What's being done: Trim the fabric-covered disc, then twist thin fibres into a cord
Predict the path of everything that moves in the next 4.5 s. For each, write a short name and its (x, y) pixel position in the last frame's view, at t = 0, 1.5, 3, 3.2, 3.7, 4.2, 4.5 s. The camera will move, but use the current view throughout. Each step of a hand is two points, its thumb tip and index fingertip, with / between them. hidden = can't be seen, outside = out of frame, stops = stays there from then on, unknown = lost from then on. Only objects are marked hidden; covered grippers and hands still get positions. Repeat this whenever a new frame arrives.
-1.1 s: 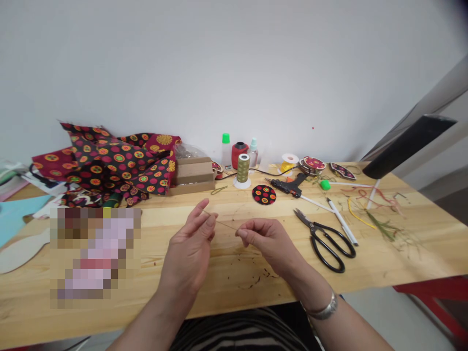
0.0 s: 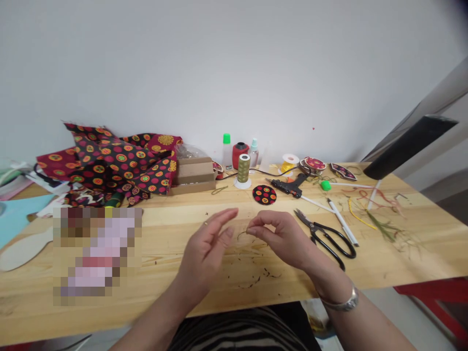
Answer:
black scissors: (322, 236) (317, 235) (260, 247) stops
thin gold thread cord: (243, 232) (238, 232) (231, 227) stops
left hand: (230, 229)/(236, 213) (238, 232)/(239, 233) (234, 226)/(238, 223) stops
right hand: (250, 228)/(250, 236) (323, 242)/(323, 233) (250, 262)/(266, 256) (246, 260)/(266, 257) (247, 259)/(268, 260) (251, 257)/(267, 261) (253, 257)/(264, 262)

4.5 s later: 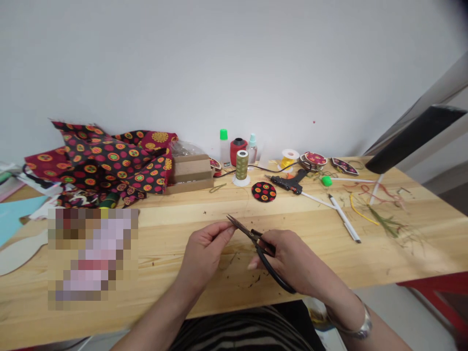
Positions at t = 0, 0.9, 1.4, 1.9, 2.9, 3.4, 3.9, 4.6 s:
black scissors: (261, 247) (272, 264) (310, 231) stops
thin gold thread cord: (233, 226) (218, 216) (223, 220) (227, 221) (237, 224) (240, 231) (233, 226) (239, 233)
left hand: (235, 228)/(240, 221) (217, 219)/(217, 217) (223, 222)/(223, 220) (226, 223)/(226, 222) (236, 227)/(238, 224) (240, 230)/(243, 237) (233, 226)/(233, 226) (239, 231)/(242, 229)
right hand: (253, 257)/(264, 261) (267, 284)/(286, 273) (312, 234)/(318, 242) (285, 226)/(280, 226) (256, 235)/(253, 242) (247, 227)/(245, 233) (249, 241)/(247, 245) (247, 236)/(245, 244)

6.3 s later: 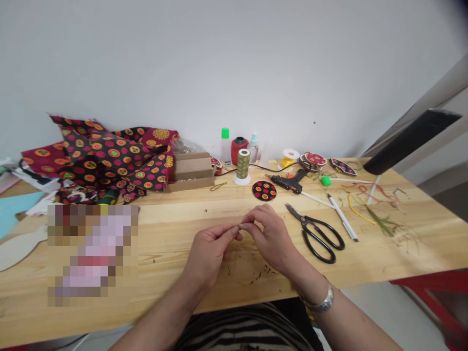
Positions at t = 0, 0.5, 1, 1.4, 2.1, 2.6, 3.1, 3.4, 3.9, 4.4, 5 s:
thin gold thread cord: (239, 227) (241, 225) (240, 228) (242, 227) (241, 224) (241, 226) (228, 220) (227, 225) (212, 188) (209, 205) (160, 225)
left hand: (240, 228)/(241, 234) (241, 228)/(242, 233) (242, 231)/(245, 233) (244, 230)/(246, 234) (240, 226)/(245, 228) (244, 228)/(244, 232) (225, 223)/(230, 221) (223, 228)/(227, 228) (212, 191)/(217, 188) (206, 207)/(210, 204) (188, 226)/(190, 220)
right hand: (245, 223)/(244, 230) (247, 220)/(243, 221) (243, 224)/(243, 229) (245, 220)/(246, 227) (245, 218)/(246, 225) (243, 217)/(244, 224) (241, 228)/(217, 203) (220, 200)/(216, 203) (222, 150)/(222, 158) (251, 96)/(247, 105) unknown

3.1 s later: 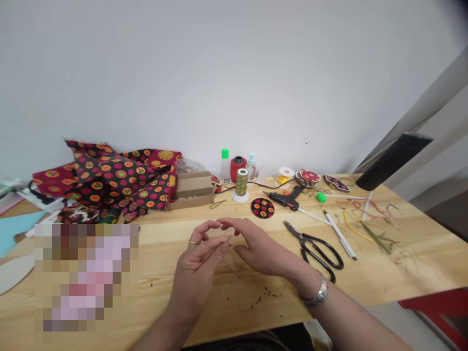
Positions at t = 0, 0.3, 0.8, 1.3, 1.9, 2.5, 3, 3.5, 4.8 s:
thin gold thread cord: (229, 240) (228, 244) (214, 208) (211, 225) (177, 250) (223, 233) (231, 238) (234, 226) (227, 232)
left hand: (226, 243)/(231, 241) (224, 248)/(228, 248) (214, 212)/(219, 208) (209, 227)/(212, 224) (191, 247)/(192, 240) (219, 238)/(224, 236) (239, 243)/(245, 242) (234, 228)/(239, 225) (211, 216)/(210, 207)
right hand: (241, 248)/(218, 222) (221, 219)/(217, 222) (223, 171)/(223, 179) (249, 128)/(246, 134) unknown

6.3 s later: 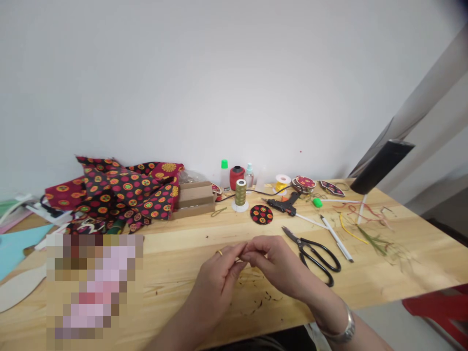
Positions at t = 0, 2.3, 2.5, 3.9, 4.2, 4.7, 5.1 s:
black scissors: (309, 252) (309, 252) (309, 252) (309, 252) (304, 250) (309, 251) (293, 298)
thin gold thread cord: (241, 258) (240, 250) (241, 251) (243, 251) (227, 264) stops
left hand: (241, 261)/(251, 245) (238, 251)/(243, 250) (239, 251)/(244, 251) (238, 251)/(244, 254) (232, 248)/(235, 250) stops

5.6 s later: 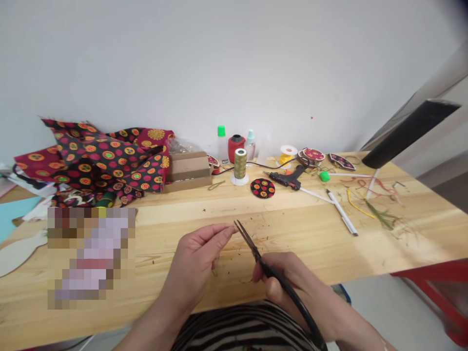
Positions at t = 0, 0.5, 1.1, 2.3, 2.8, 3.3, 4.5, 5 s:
black scissors: (274, 278) (272, 275) (270, 274) (275, 313) (320, 231) (324, 228) stops
thin gold thread cord: (227, 240) (237, 232) (236, 232) (216, 238) (216, 240) (218, 244) (236, 221) (235, 220)
left hand: (232, 230)/(236, 227) (235, 232)/(239, 229) (233, 231)/(238, 230) (218, 221)/(222, 223) (221, 220)/(224, 222) (225, 224)/(229, 224) (233, 220)/(237, 217) (235, 222)/(237, 220)
right hand: (262, 286)/(260, 289) (251, 281)/(259, 286) (253, 276)/(257, 283) (283, 332)/(267, 312) (322, 231)/(333, 239) (251, 242)/(250, 248) (240, 224)/(242, 237) (238, 225)/(240, 234)

